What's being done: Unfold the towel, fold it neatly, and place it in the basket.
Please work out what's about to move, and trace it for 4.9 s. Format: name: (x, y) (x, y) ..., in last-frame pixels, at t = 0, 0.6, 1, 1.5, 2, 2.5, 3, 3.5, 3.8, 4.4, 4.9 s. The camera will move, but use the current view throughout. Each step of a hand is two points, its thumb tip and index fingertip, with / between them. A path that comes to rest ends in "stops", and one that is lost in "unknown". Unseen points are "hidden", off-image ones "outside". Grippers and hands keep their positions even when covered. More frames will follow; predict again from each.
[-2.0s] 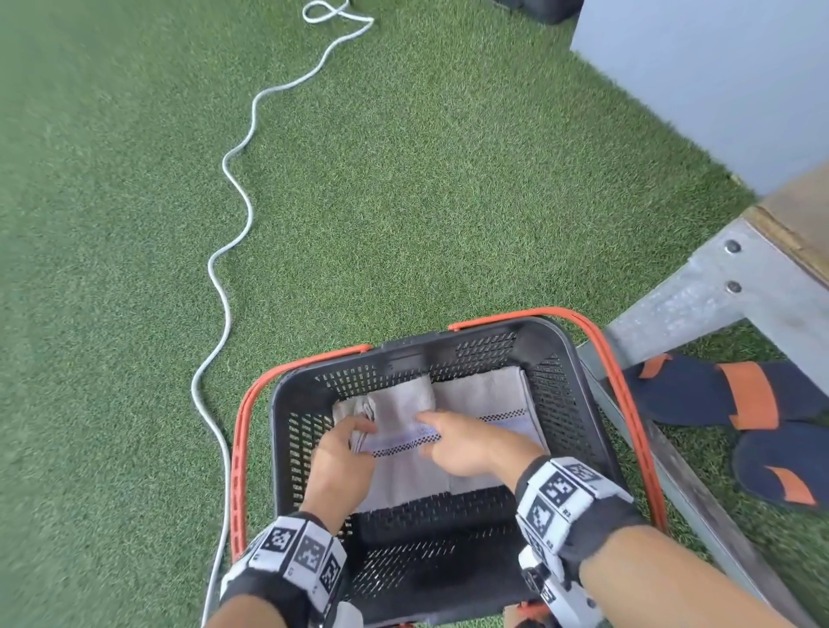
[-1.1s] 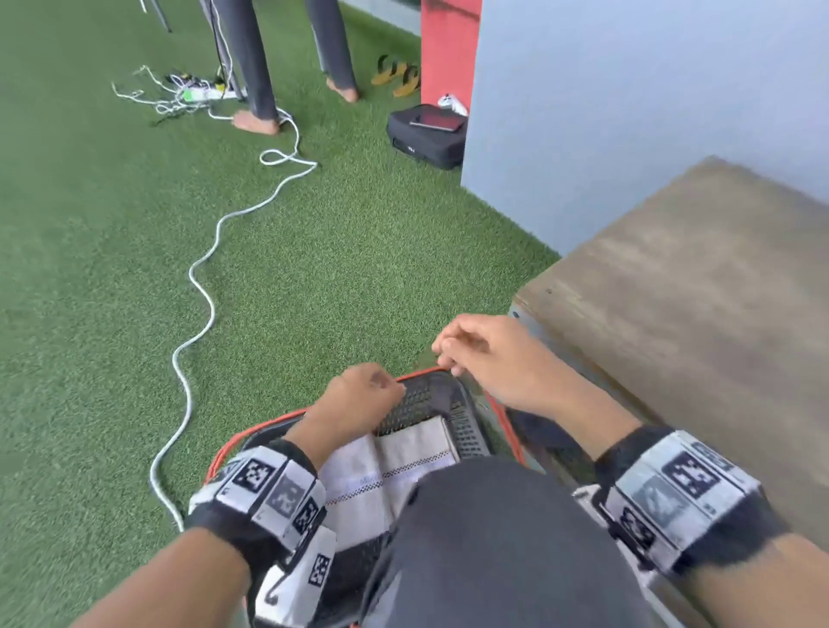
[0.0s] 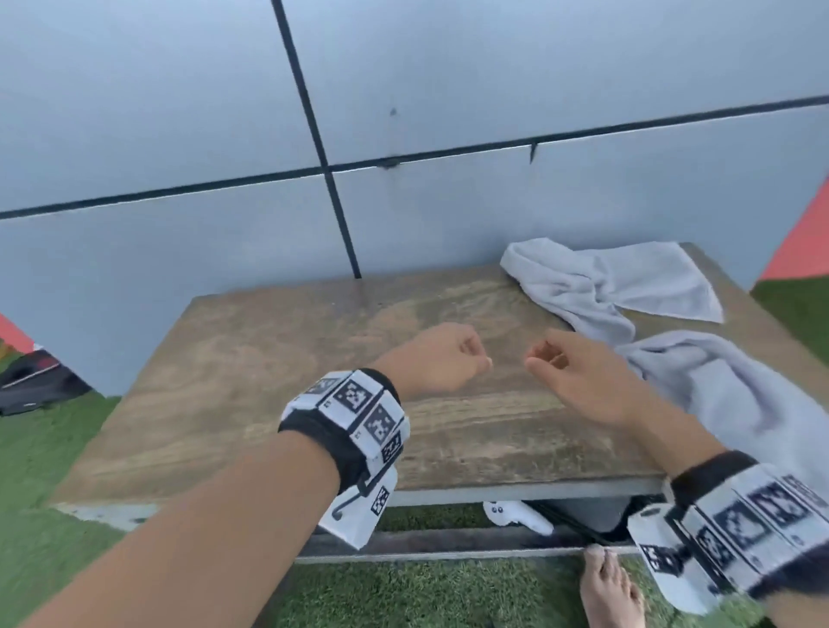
light grey towel with checkered stripe: (602, 282) (593, 277) (566, 274) (521, 314) (451, 296) (480, 346) (440, 351) (430, 382) (452, 409) (474, 406) (477, 355)
left hand: (489, 357)/(481, 360) (569, 322)/(571, 315) (463, 254)/(460, 269) (435, 308)/(428, 290) (248, 295)/(269, 292) (355, 348)/(354, 347) (237, 293)/(251, 317) (253, 315)/(284, 358) (324, 376)/(326, 403) (417, 361)/(397, 376) (425, 348)/(423, 353)
right hand: (522, 360)/(524, 367) (594, 336)/(601, 343) (565, 338)/(579, 331) (445, 304)/(452, 279) (433, 305)/(437, 300) (400, 347)/(390, 356) (482, 328)/(483, 345) (547, 297)/(544, 312) (531, 371)/(540, 387) (514, 371)/(528, 380) (488, 283)/(495, 287)

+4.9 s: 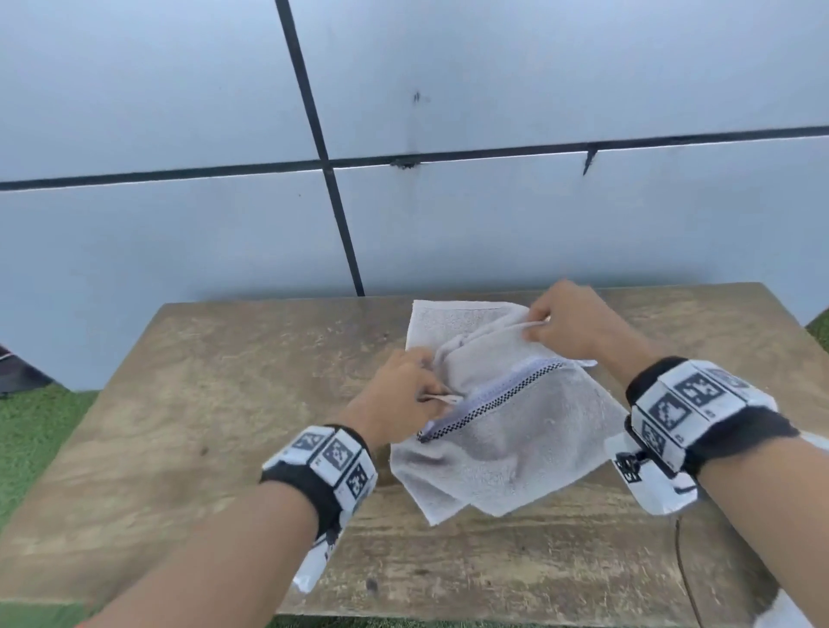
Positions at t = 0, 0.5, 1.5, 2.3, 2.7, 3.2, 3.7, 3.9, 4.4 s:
light grey towel with checkered stripe: (503, 408) (454, 237) (428, 264) (435, 412) (454, 472) (442, 574) (439, 461) (437, 428) (443, 438)
left hand: (445, 410)/(443, 415) (396, 217)/(383, 233) (297, 251)/(284, 267) (269, 426)/(248, 447) (272, 448)/(261, 470) (289, 573)/(308, 561) (294, 358)/(292, 377) (311, 317)/(304, 338) (337, 341)/(320, 330)
right hand: (528, 334)/(537, 340) (512, 186)/(519, 193) (564, 222)/(567, 231) (618, 430)/(626, 451) (653, 455)/(656, 467) (628, 572)/(642, 606) (559, 332)/(566, 343) (533, 298)/(543, 306) (512, 325)/(517, 330)

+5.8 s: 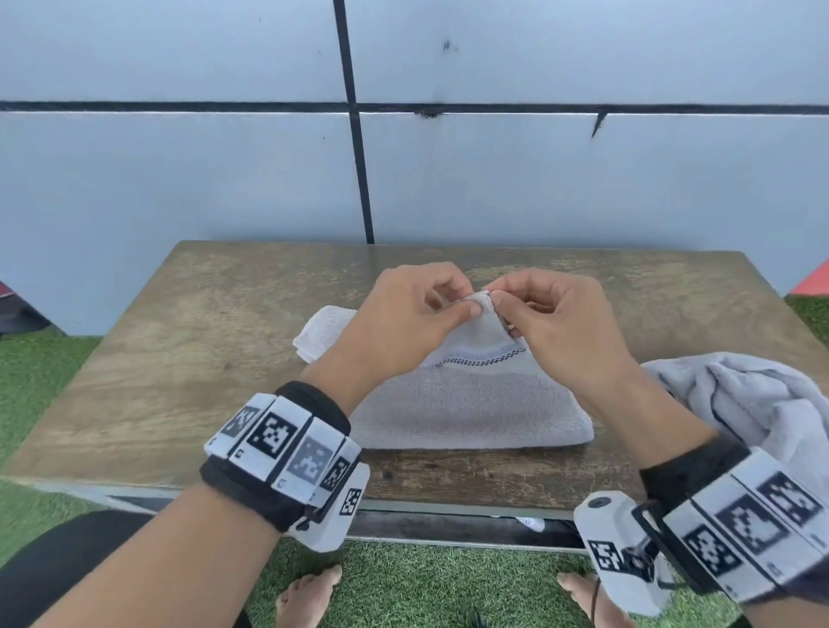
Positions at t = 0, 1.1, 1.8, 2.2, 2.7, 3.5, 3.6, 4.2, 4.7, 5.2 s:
light grey towel with checkered stripe: (464, 386) (465, 397) (460, 400) (464, 393) (461, 384) (460, 386) (460, 388) (459, 187) (432, 404) (433, 432)
left hand: (477, 307)/(469, 310) (477, 320)/(468, 336) (481, 328)/(470, 346) (461, 346)/(453, 360) (369, 363)/(361, 374) (282, 354)/(293, 353) (286, 356)/(294, 355) (232, 44)/(251, 49) (273, 431)/(275, 438) (290, 399)/(298, 405)
right hand: (495, 296)/(485, 298) (491, 312)/(482, 315) (477, 323)/(471, 329) (507, 303)/(499, 306) (554, 292)/(549, 296) (601, 280)/(591, 288) (603, 288)/(593, 296) outside (606, 416)/(608, 434) (585, 389)/(590, 408)

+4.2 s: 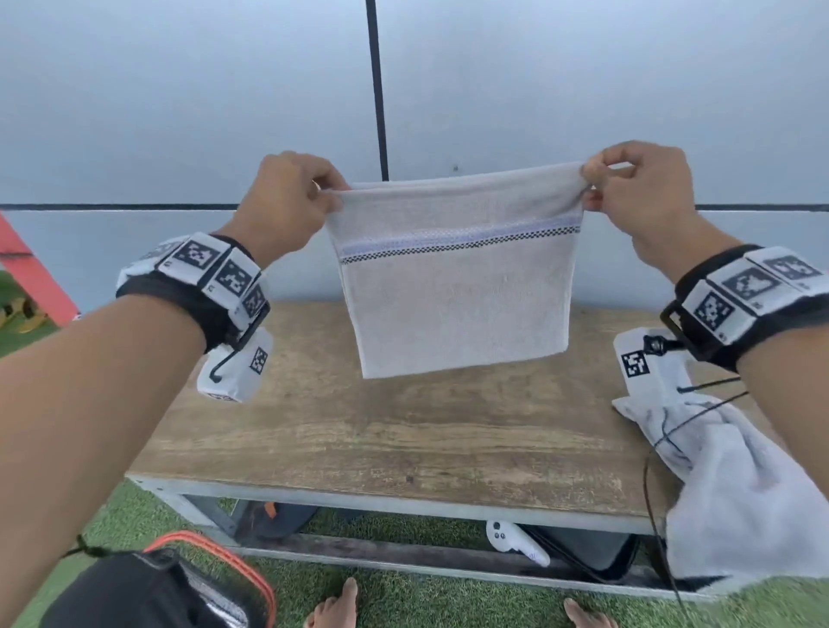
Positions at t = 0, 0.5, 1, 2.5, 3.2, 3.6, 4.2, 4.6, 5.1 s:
light grey towel with checkered stripe: (460, 272) (443, 414) (444, 439) (447, 439) (456, 420) (458, 421) (458, 423) (454, 421) (451, 421)
left hand: (334, 199)/(343, 200) (334, 430)/(337, 433) (343, 413)/(348, 417) (354, 395)/(347, 398) (356, 432)/(346, 434) (356, 423)/(340, 449) (456, 411)/(454, 385) (435, 411)/(433, 380) (404, 416)/(391, 384)
right hand: (586, 168)/(585, 172) (567, 426)/(567, 438) (555, 410)/(558, 423) (537, 396)/(544, 406) (551, 439)/(564, 445) (562, 439)/(579, 457) (461, 415)/(467, 386) (460, 417)/(466, 383) (483, 424)/(495, 388)

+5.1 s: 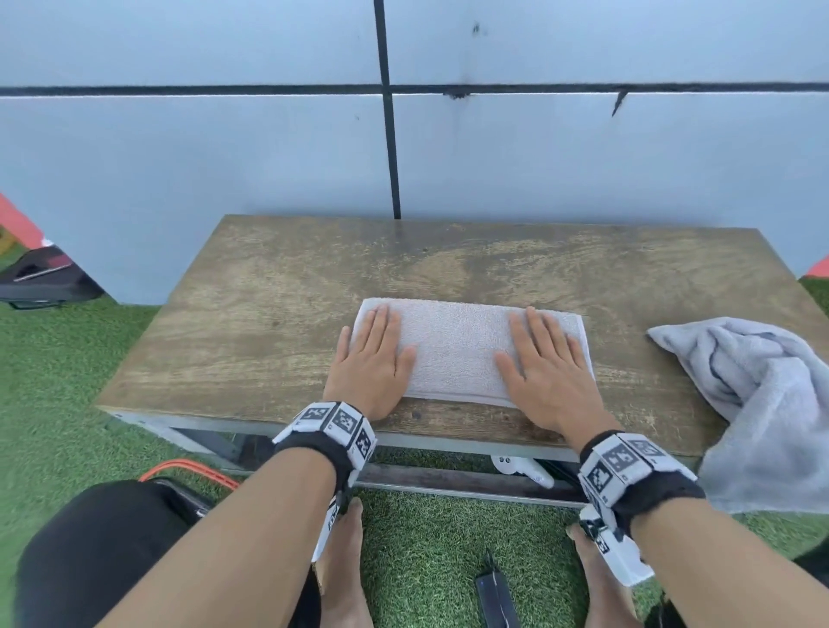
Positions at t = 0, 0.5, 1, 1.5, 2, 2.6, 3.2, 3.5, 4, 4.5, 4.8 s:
light grey towel with checkered stripe: (464, 351) (449, 347) (467, 375) (476, 374) (462, 400) (451, 367) (451, 370) (448, 367) (450, 365) (443, 369) (447, 409)
left hand: (409, 345)/(394, 310) (411, 377)/(365, 351) (362, 450)/(415, 401) (421, 413)/(424, 406) (432, 391)/(431, 376) (405, 331)/(395, 348) (408, 330)/(389, 340) (457, 355)/(452, 328) (453, 347)/(445, 311) (440, 366)/(393, 346) (434, 377)/(404, 403)
right hand: (501, 354)/(515, 314) (502, 396)/(496, 373) (516, 434)/(494, 367) (503, 438)/(484, 392) (507, 386)/(523, 421) (484, 338)/(500, 364) (494, 334)/(508, 355) (465, 345)/(460, 321) (466, 343)/(462, 312) (503, 377)/(512, 353) (476, 396)/(495, 414)

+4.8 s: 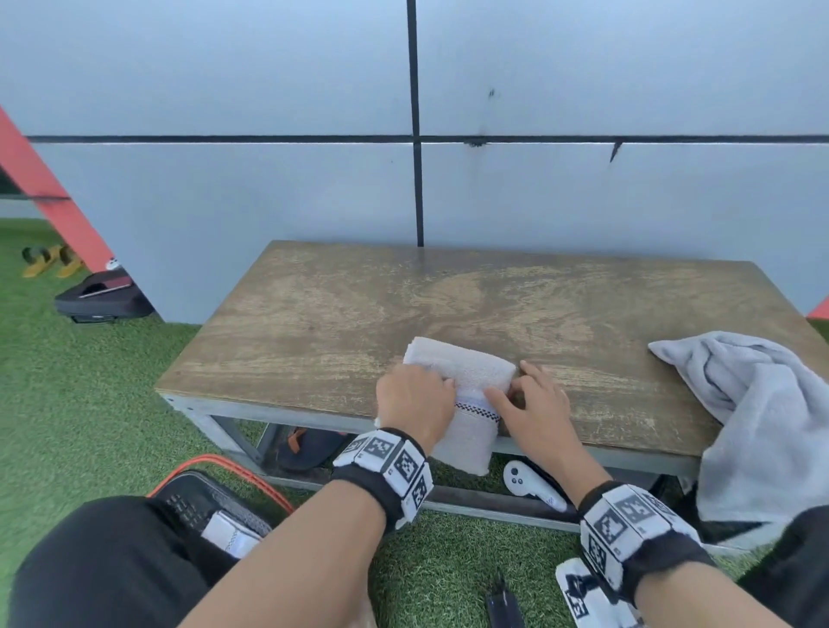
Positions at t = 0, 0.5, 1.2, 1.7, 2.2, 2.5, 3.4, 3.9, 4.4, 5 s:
light grey towel with checkered stripe: (460, 399) (393, 358) (84, 453) (177, 554) (177, 554) (131, 544) hidden hidden hidden hidden
crumpled light grey towel: (762, 417) (762, 417) hidden hidden hidden hidden (811, 428) (777, 409) (695, 285) (653, 255)
left hand: (449, 373)/(422, 398) (365, 307)/(374, 339) (48, 429)/(62, 431) (152, 571)/(125, 584) (130, 582)/(127, 575) (108, 476)/(117, 481) (629, 379)/(617, 376) (728, 438)/(711, 438) (679, 183)/(667, 204) (558, 216)/(577, 177)
right hand: (487, 392)/(504, 410) (428, 329)/(423, 316) (126, 412)/(127, 403) (192, 521)/(174, 500) (203, 508)/(194, 515) (156, 457)/(165, 461) (695, 373)/(702, 382) (791, 443)/(794, 447) (622, 272)/(674, 219) (682, 143)/(686, 157)

